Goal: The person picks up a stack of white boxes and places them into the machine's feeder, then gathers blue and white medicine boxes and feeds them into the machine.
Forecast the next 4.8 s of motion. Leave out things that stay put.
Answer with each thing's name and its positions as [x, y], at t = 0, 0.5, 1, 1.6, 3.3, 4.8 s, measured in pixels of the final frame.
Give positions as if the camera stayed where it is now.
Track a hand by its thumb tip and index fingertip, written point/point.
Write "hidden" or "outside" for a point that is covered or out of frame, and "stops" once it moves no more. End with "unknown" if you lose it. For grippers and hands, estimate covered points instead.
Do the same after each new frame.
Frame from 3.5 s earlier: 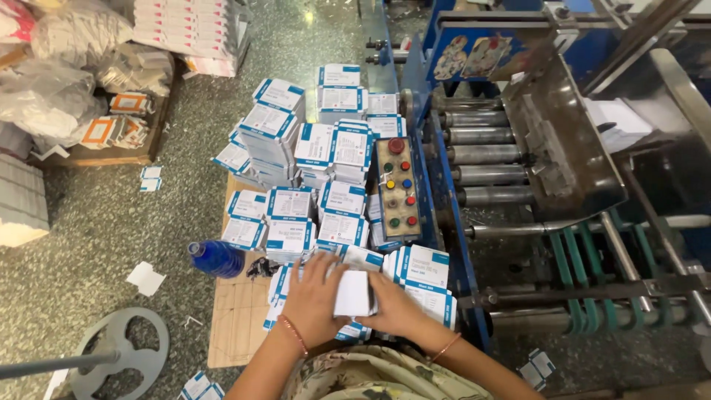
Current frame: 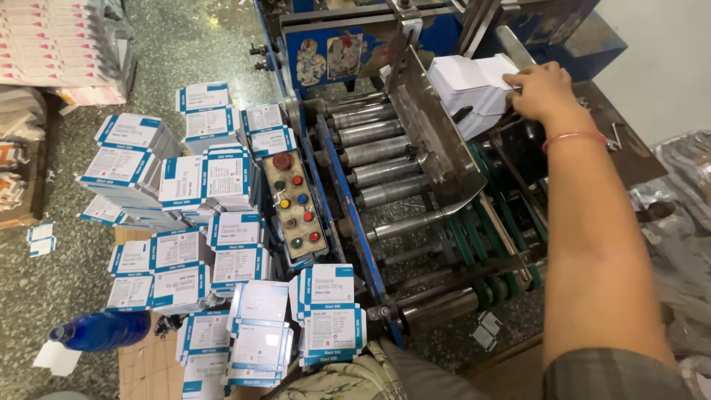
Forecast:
stack of flat white carton blanks: [472, 87] [467, 89] [487, 76] hidden hidden hidden
stack of flat blue and white medicine cartons: [204, 353] [204, 353] [204, 353] [204, 353] [168, 379] [93, 393]
right hand: [512, 100]/[503, 79] [486, 84]/[494, 77] [478, 97]/[484, 102] [423, 244]/[422, 233] unknown

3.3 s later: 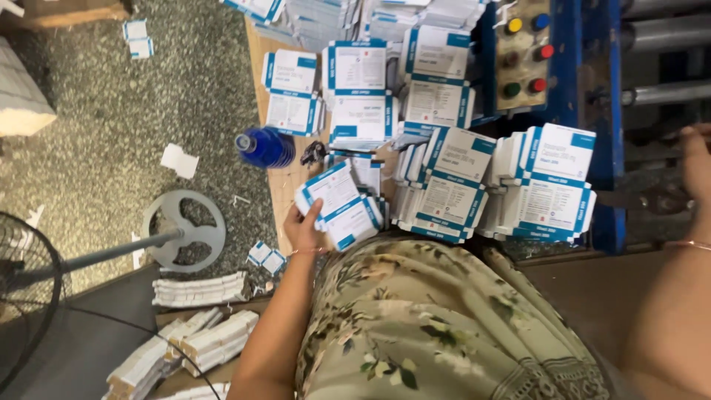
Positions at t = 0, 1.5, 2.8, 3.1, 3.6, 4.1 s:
stack of flat blue and white medicine cartons: [339, 207] [373, 240] [378, 236] [382, 231] [366, 238] [441, 236]
left hand: [320, 202]/[315, 197] [307, 224]/[301, 187] [304, 224]/[298, 182] [311, 220]/[304, 181] [302, 227]/[296, 186] [362, 218]/[352, 163]

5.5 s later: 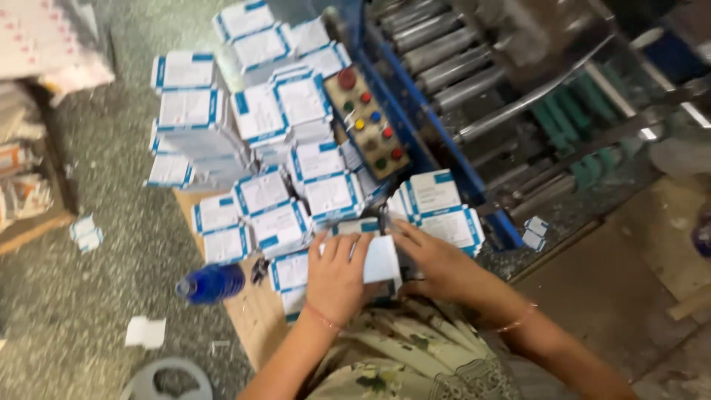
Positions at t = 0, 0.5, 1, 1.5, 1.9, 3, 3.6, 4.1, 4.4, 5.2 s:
left hand: [386, 282]/[372, 231] [384, 284]/[371, 238] [386, 289]/[372, 243] stops
right hand: [400, 276]/[394, 224] [486, 166]/[490, 155] [561, 111]/[567, 116] [540, 121]/[550, 123] [534, 123]/[546, 122] [534, 127]/[545, 128] stops

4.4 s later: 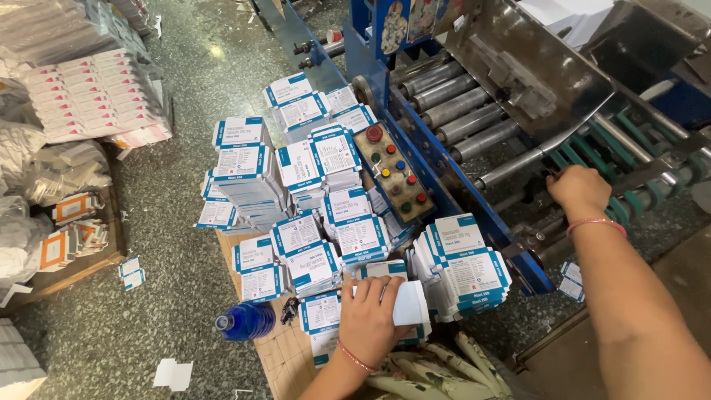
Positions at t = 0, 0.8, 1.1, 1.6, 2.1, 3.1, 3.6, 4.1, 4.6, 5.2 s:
left hand: [412, 325]/[400, 278] [411, 324]/[401, 279] [413, 325]/[403, 274] [413, 325]/[403, 284] [414, 320]/[400, 289] [413, 321]/[401, 278] [412, 322]/[401, 276] [413, 323]/[398, 283] [413, 322]/[399, 286] [410, 324]/[397, 292]
right hand: [548, 179]/[559, 178] [549, 179]/[561, 181] [552, 175]/[578, 174] [552, 176]/[566, 179] [550, 179]/[563, 181] stops

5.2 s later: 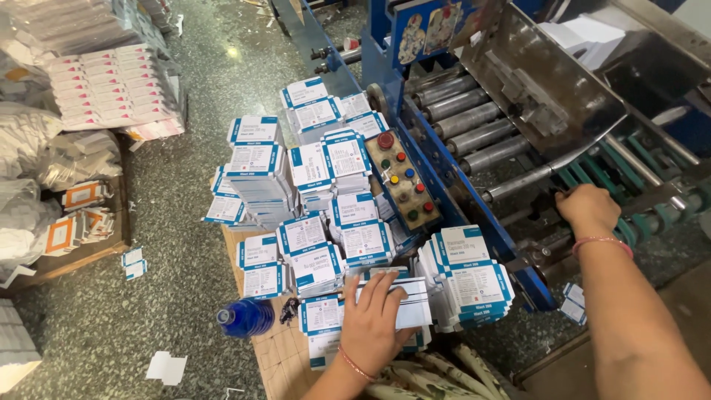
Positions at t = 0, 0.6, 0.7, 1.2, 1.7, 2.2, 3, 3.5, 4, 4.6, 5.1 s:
stack of flat blue and white medicine cartons: [394, 306] [391, 309] [392, 309] [389, 314] [391, 310] [388, 309] [385, 297] [381, 292] [375, 295] [405, 286] [405, 283]
left hand: [413, 327]/[403, 294] [410, 331]/[401, 295] [409, 332]/[400, 296] [410, 332]/[399, 296] [411, 332]/[402, 281] [410, 330]/[399, 284] [414, 312]/[398, 273] [366, 291]/[362, 270] [355, 302]/[362, 288] [405, 292]/[391, 264] [420, 286]/[392, 254]
right hand: [556, 195]/[569, 198] [557, 198]/[571, 201] [556, 198]/[571, 201] [553, 202]/[569, 205] [557, 200]/[570, 202] [554, 198]/[567, 201] [557, 189]/[564, 190] [569, 172]/[569, 178] [565, 176]/[564, 181] [565, 172]/[565, 173] [428, 317]/[417, 246]

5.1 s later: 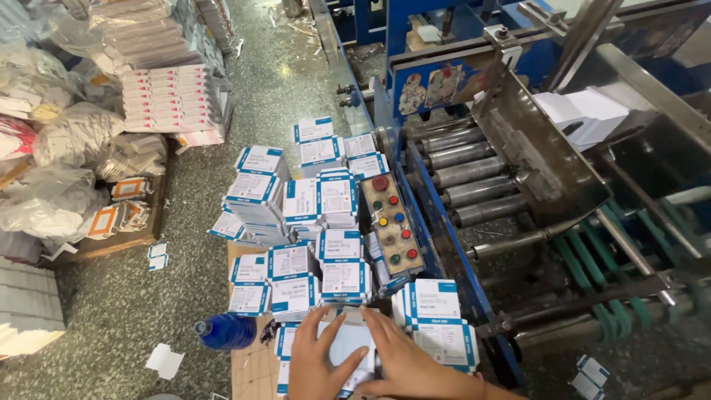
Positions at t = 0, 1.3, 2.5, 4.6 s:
stack of flat blue and white medicine cartons: [347, 348] [345, 368] [351, 357] [387, 320]
left hand: [362, 352]/[341, 317] [371, 387]/[347, 331] [382, 379]/[356, 329] [259, 334]/[276, 335]
right hand: [361, 386]/[364, 313] [383, 380]/[382, 329] [565, 252]/[567, 261] [527, 243]/[502, 232]

